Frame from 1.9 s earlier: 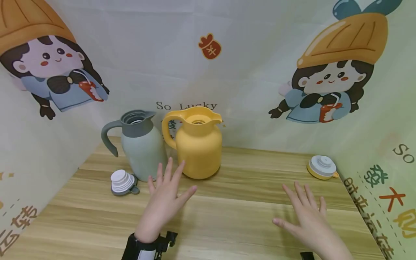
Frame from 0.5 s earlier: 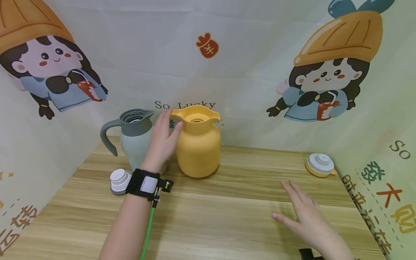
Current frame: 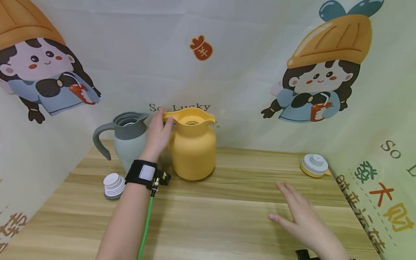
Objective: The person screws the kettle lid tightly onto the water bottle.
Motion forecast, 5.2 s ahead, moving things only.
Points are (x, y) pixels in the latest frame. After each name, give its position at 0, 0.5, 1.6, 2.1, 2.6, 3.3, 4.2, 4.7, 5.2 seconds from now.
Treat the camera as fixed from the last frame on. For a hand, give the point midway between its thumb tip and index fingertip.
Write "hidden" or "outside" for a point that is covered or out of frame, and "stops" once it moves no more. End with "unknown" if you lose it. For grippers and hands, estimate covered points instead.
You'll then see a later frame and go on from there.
yellow thermos kettle: (193, 145) (193, 146) (191, 154) (193, 155) (207, 159) (228, 189) (234, 200) (235, 201) (237, 202)
left hand: (166, 113) (165, 118) (170, 145) (173, 146) (184, 156) (212, 197) (231, 212) (236, 213) (241, 216)
right hand: (263, 193) (259, 193) (258, 193) (253, 188) (245, 174) (245, 185) (249, 191) stops

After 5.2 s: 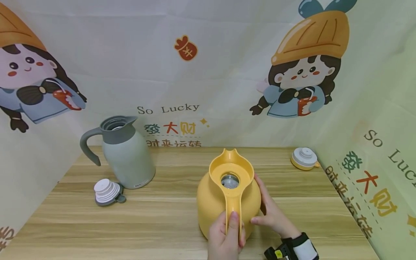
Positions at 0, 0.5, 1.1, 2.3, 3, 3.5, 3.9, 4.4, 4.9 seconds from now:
yellow and white kettle lid: (304, 158) (304, 158) (304, 158) (304, 158) (299, 157) (298, 161) (297, 166) (295, 174) (287, 171)
right hand: (244, 189) (243, 190) (255, 170) (287, 147) (285, 156) (285, 157) (285, 162) (280, 166) (274, 165)

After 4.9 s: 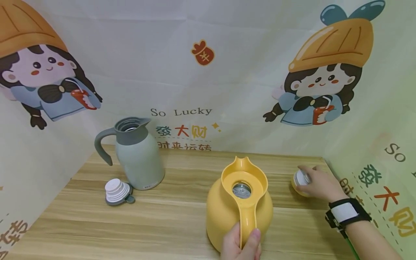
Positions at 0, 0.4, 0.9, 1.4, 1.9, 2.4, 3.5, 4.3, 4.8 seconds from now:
yellow and white kettle lid: (302, 181) (289, 164) (283, 153) (283, 145) (278, 146) (270, 152) (253, 170) (246, 177) (246, 177)
right hand: (285, 173) (275, 161) (276, 149) (284, 139) (279, 132) (273, 141) (249, 168) (237, 176) (236, 177)

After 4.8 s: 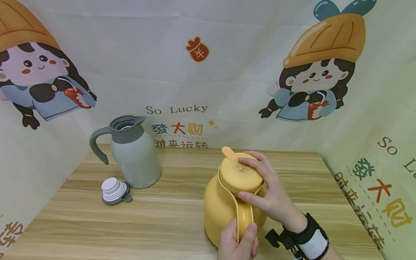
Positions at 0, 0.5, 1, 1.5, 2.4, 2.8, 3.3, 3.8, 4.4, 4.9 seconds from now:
right hand: (232, 173) (239, 168) (245, 168) (245, 171) (239, 160) (234, 161) (237, 166) (245, 169) (245, 173) (248, 178)

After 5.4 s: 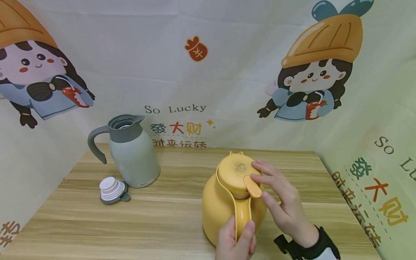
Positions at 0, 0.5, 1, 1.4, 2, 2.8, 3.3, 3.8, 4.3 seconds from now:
right hand: (247, 180) (241, 181) (238, 169) (231, 170) (229, 174) (237, 174) (241, 174) (243, 179) (242, 178)

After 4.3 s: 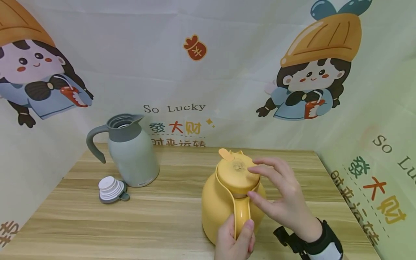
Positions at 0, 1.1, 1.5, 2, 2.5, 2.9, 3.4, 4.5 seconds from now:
right hand: (241, 177) (227, 163) unknown

